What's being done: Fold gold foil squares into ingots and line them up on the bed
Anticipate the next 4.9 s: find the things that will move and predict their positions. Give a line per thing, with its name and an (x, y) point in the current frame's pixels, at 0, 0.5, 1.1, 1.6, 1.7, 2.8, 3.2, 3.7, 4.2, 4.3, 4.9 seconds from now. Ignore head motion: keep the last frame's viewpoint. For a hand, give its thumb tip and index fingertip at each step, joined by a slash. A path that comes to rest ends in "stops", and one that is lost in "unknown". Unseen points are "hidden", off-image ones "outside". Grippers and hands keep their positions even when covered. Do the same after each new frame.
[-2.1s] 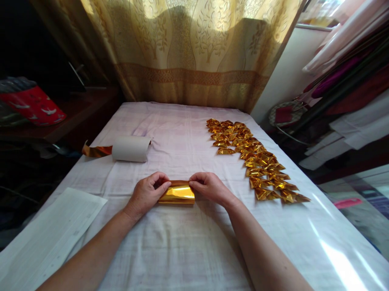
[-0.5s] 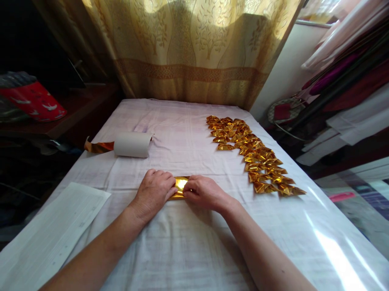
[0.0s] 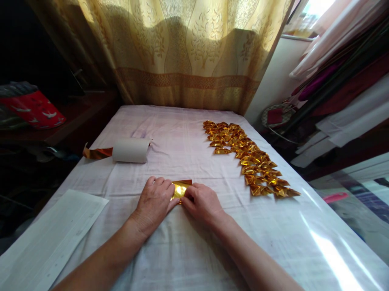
gold foil square: (178, 191) (180, 192) (179, 192) (179, 192) (178, 192) (177, 192) (177, 192) (180, 194) (183, 199) (184, 199) (176, 202)
left hand: (178, 200)/(173, 193) (178, 200)/(173, 193) (178, 198)/(173, 192) (178, 199)/(175, 191) (174, 200)/(174, 189) (162, 201)/(171, 183) (165, 206)/(175, 192) (171, 220)/(177, 202) (169, 220)/(177, 204) (170, 221)/(176, 205) (172, 211)/(174, 200)
right hand: (185, 197)/(188, 201) (192, 201)/(196, 202) (183, 223)/(181, 197) (186, 224)/(183, 201) (186, 224)/(183, 201) (174, 228)/(174, 202) (185, 226)/(184, 202) (187, 222)/(185, 202) (193, 217)/(189, 209) (195, 214)/(191, 209) (179, 207)/(179, 188)

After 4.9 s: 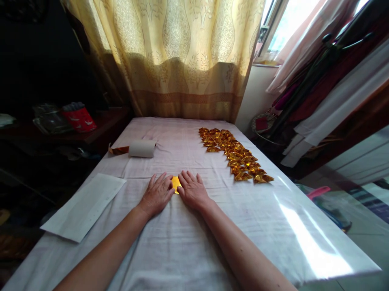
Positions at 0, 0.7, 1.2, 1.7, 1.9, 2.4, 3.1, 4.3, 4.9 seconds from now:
left hand: (172, 190)/(174, 183) (174, 194)/(175, 181) (174, 194)/(173, 181) (174, 194)/(174, 182) (171, 189)/(174, 185) (173, 187)/(172, 177) (174, 183)/(171, 174) (176, 192)/(177, 193) (174, 188)/(173, 191)
right hand: (178, 186)/(178, 175) (192, 189)/(193, 176) (189, 194)/(186, 184) (189, 191)/(187, 186) (191, 187)/(189, 187) (190, 186)/(187, 187) (190, 185)/(191, 182) (188, 192)/(186, 193) (195, 187)/(195, 192)

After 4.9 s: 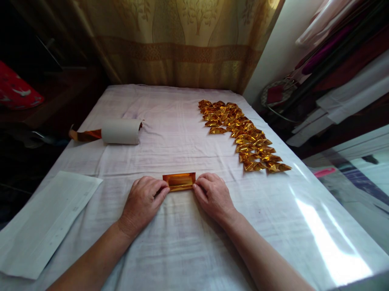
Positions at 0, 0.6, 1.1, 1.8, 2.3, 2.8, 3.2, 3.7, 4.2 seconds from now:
left hand: (168, 188)/(166, 190) (169, 191)/(175, 184) (182, 207)/(187, 192) (183, 211)/(187, 193) (183, 212)/(186, 193) (184, 213)/(185, 192) (184, 213)/(185, 192) (189, 213)/(186, 191) (169, 215)/(169, 193)

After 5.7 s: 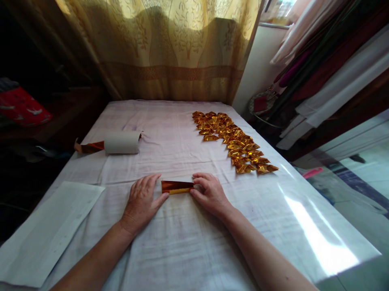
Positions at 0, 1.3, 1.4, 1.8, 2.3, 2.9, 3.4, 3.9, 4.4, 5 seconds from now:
left hand: (165, 191)/(161, 179) (178, 204)/(183, 187) (175, 201)/(179, 183) (181, 207)/(181, 190) (169, 195)/(176, 189) (164, 193)/(174, 191) (170, 201)/(170, 202) (170, 195)/(165, 199) (169, 195)/(165, 196) (168, 195)/(169, 191)
right hand: (193, 189)/(191, 186) (200, 179)/(199, 178) (199, 181)/(197, 181) (194, 186)/(190, 188) (187, 192)/(181, 188) (190, 188)/(186, 190) (189, 198)/(187, 198) (191, 191)/(196, 196) (193, 190)/(192, 186) (191, 190)/(194, 190)

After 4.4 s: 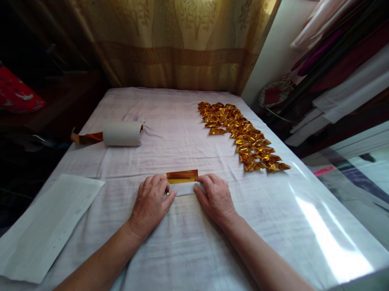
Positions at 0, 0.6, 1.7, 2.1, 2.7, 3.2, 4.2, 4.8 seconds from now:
gold foil square: (182, 184) (183, 183) (182, 182) (183, 183) (186, 193) (187, 189) (184, 186) (181, 182)
left hand: (172, 191)/(168, 192) (172, 191)/(173, 187) (176, 192)/(174, 182) (172, 193)/(171, 193) (172, 184)/(167, 167) (187, 210)/(187, 189) (174, 190)/(179, 182) (184, 206)/(188, 188)
right hand: (198, 187)/(197, 183) (196, 187)/(199, 187) (196, 189)/(197, 180) (197, 191)/(196, 182) (203, 182)/(201, 187) (203, 184)/(202, 174) (193, 183)/(193, 186) (193, 180)/(194, 184)

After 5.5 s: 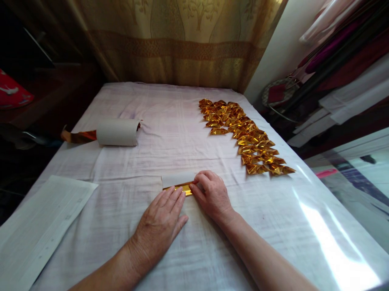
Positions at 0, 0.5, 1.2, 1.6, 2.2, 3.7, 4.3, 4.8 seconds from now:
left hand: (184, 215)/(186, 195) (185, 215)/(185, 195) (170, 224)/(173, 200) (165, 222)/(169, 200) (165, 219)/(169, 201) (168, 201)/(172, 190) (170, 199)/(174, 194) (172, 200)/(171, 200)
right hand: (193, 184)/(194, 185) (194, 189)/(192, 187) (196, 189)/(191, 187) (194, 191)/(187, 185) (191, 209)/(186, 189) (186, 194)/(183, 193) (182, 194)/(179, 194) (179, 197)/(179, 200)

